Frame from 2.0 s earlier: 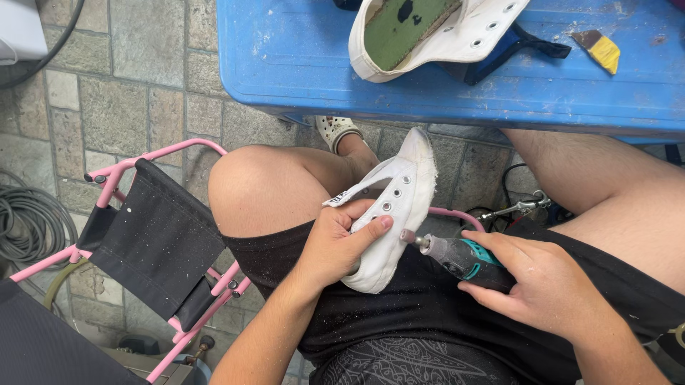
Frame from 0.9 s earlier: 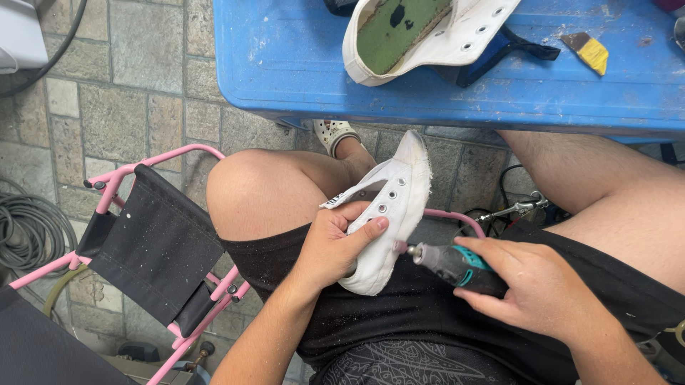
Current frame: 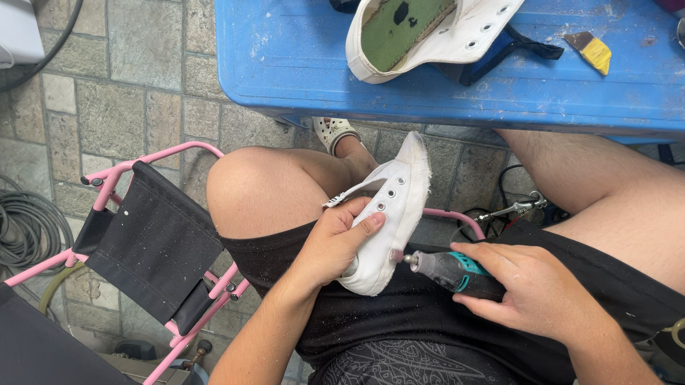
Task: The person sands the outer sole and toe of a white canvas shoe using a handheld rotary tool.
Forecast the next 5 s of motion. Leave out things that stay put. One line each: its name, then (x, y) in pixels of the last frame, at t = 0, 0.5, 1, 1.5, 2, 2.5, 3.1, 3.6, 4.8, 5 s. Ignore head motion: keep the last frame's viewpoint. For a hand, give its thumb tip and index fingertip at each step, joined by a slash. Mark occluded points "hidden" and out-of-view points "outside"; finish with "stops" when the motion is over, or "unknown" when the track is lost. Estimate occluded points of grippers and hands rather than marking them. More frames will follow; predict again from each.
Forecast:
white canvas shoe: (390, 215) (387, 216) (391, 221) (390, 198) (398, 205) stops
teal and black rotary tool: (457, 273) (457, 269) (465, 263) (475, 261) (474, 263) (469, 267) (469, 263) (463, 270) (470, 259) (467, 268)
left hand: (381, 218)/(393, 214) (377, 215)/(391, 215) (377, 211)/(394, 214) (391, 244)/(388, 191) (389, 231)/(389, 197) stops
right hand: (456, 300)/(452, 244) (459, 296)/(451, 240) (460, 293)/(458, 234) (466, 288)/(470, 229) (468, 294)/(468, 236) (463, 295)/(461, 238) (465, 292)/(463, 235) (463, 296)/(457, 240) (463, 286)/(465, 229) (463, 295)/(460, 238)

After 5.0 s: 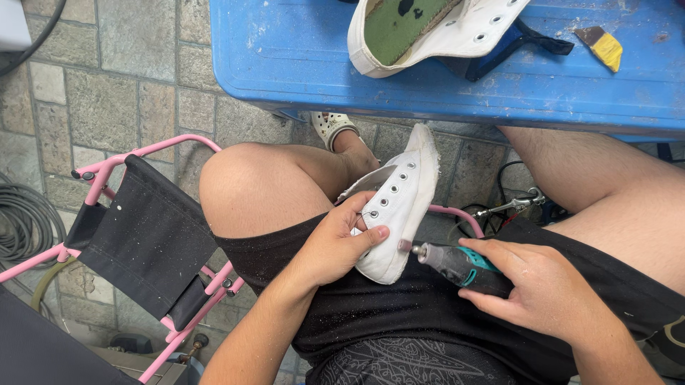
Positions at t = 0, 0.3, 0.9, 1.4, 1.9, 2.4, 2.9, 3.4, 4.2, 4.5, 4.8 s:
teal and black rotary tool: (466, 268) (465, 270) (466, 267) (463, 272) (469, 268) (466, 270) (483, 260) (470, 262) (466, 261) (465, 261) (462, 268)
left hand: (389, 230)/(389, 200) (389, 233)/(389, 201) (388, 230)/(389, 203) (388, 230)/(389, 202) (385, 226)/(386, 201) (385, 225)/(386, 199) (392, 236)/(391, 219) (389, 229)/(393, 229) (389, 226)/(393, 220) stops
right hand: (461, 295)/(459, 237) (466, 297)/(461, 240) (461, 297)/(457, 238) (464, 303)/(455, 243) (468, 296)/(460, 239) (464, 300)/(458, 241) (476, 293)/(476, 235) (461, 292)/(461, 234) (459, 291)/(460, 235) stops

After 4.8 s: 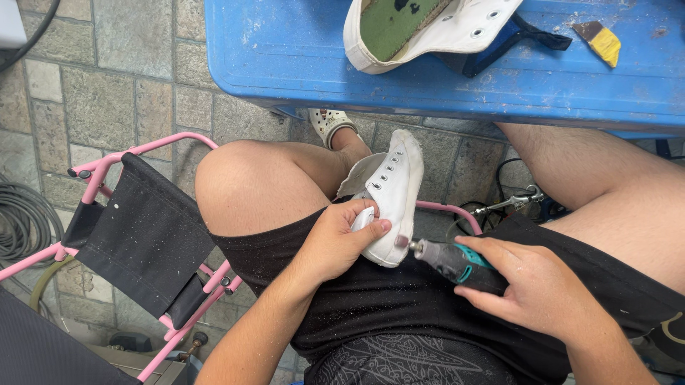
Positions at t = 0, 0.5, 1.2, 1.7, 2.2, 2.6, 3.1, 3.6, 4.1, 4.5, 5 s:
left hand: (388, 223)/(392, 218) (387, 223)/(391, 219) (386, 220)/(388, 215) (386, 220)/(387, 215) (385, 220)/(389, 215) (386, 221)/(390, 216) (387, 222)/(390, 216) (388, 224)/(390, 217) (387, 219)/(391, 214) (392, 225)/(381, 201) (394, 227)/(381, 199)
right hand: (459, 292)/(457, 236) (456, 295)/(456, 238) (457, 304)/(452, 247) (457, 297)/(456, 240) (455, 289)/(459, 232) (458, 289)/(459, 232) (457, 282)/(460, 226) (457, 290)/(459, 233) (457, 282)/(466, 224) (457, 283)/(466, 226) (457, 286)/(461, 230)

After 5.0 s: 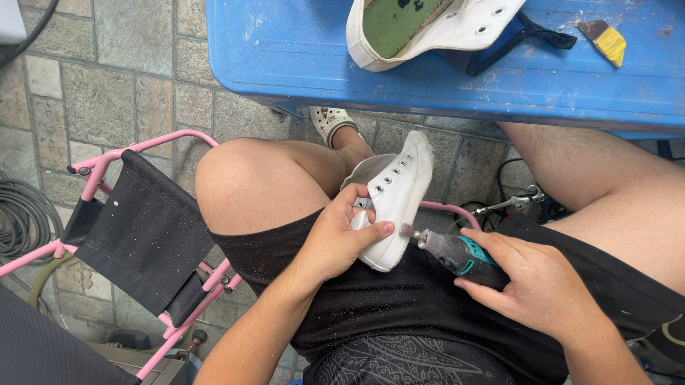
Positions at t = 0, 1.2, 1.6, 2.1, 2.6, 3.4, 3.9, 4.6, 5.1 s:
white canvas shoe: (395, 202) (391, 198) (390, 195) (394, 198) (393, 199) (396, 203) (393, 199) (395, 198) (400, 223)
teal and black rotary tool: (464, 257) (465, 256) (462, 264) (465, 252) (460, 259) (473, 257) (462, 264) (464, 263) (479, 272)
left hand: (394, 226)/(381, 198) (389, 225)/(378, 198) (386, 223)/(378, 195) (387, 227)/(380, 201) (388, 228)/(382, 202) (390, 227)/(390, 202) (389, 227)/(390, 202) (390, 230)/(392, 202) (396, 232)/(396, 219)
right hand: (456, 285)/(461, 229) (454, 284)/(460, 229) (456, 291)/(456, 233) (456, 280)/(461, 225) (455, 286)/(457, 230) (462, 286)/(466, 227) (462, 292)/(460, 236) (459, 291)/(456, 233) (474, 306)/(471, 252)

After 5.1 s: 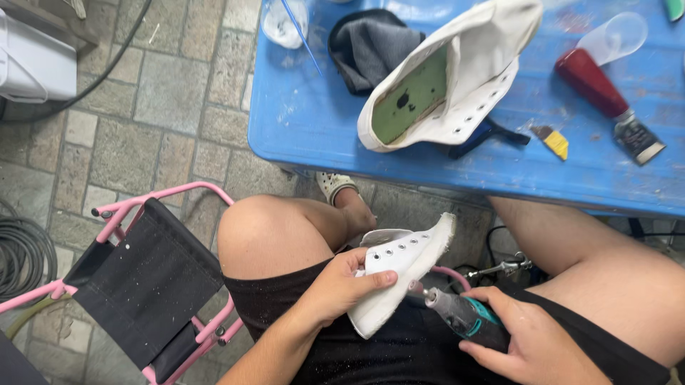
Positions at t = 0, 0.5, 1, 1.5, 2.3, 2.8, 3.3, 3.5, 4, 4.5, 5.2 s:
white canvas shoe: (398, 269) (390, 288) (376, 280) (381, 243) (379, 239) (380, 238) (377, 238) (379, 240) (413, 264) (445, 276) (426, 289)
teal and black rotary tool: (469, 319) (454, 343) (453, 332) (448, 302) (438, 302) (443, 291) (434, 312) (472, 296) (581, 324) (557, 312) (540, 297)
left hand: (394, 278)/(395, 265) (388, 293)/(382, 276) (376, 285)/(375, 274) (376, 248)/(380, 236) (375, 248)/(379, 237) (376, 247)/(379, 236) (375, 246)/(377, 235) (382, 272)/(371, 232) (405, 322)/(397, 266) (437, 316)/(428, 268) (419, 316)/(433, 291)
right hand: (465, 351)/(462, 299) (466, 361)/(447, 328) (451, 365)/(441, 318) (438, 333)/(438, 279) (429, 330)/(430, 276) (434, 323)/(436, 274) (433, 343)/(428, 289) (466, 334)/(458, 283) (561, 360)/(541, 281) (560, 356)/(521, 273) (538, 326)/(509, 258)

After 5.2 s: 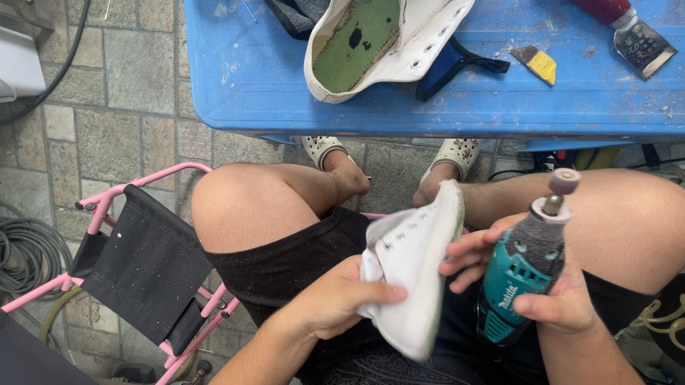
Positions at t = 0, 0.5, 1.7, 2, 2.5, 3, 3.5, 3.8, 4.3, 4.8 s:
white canvas shoe: (412, 269) (382, 246) (355, 201) stops
teal and black rotary tool: (522, 269) (496, 267) (456, 272) (457, 269) (454, 277) (459, 263) (460, 265) (460, 266) (460, 269) (455, 271)
left hand: (404, 297)/(422, 271) (388, 295)/(394, 270) (366, 221)/(374, 218) (367, 222)/(373, 218) (368, 223)/(375, 219) (366, 223)/(375, 220) (366, 222)/(375, 220) (366, 222)/(374, 220) (365, 223)/(373, 223) (369, 217)/(373, 215)
right hand: (521, 298)/(492, 232) (481, 292)/(464, 232) (452, 300)/(431, 258) (453, 298)/(432, 257) (450, 303)/(430, 261) (453, 290)/(435, 250) (453, 293)/(434, 251) (453, 292)/(436, 251) (453, 296)/(435, 252) (450, 301)/(432, 258)

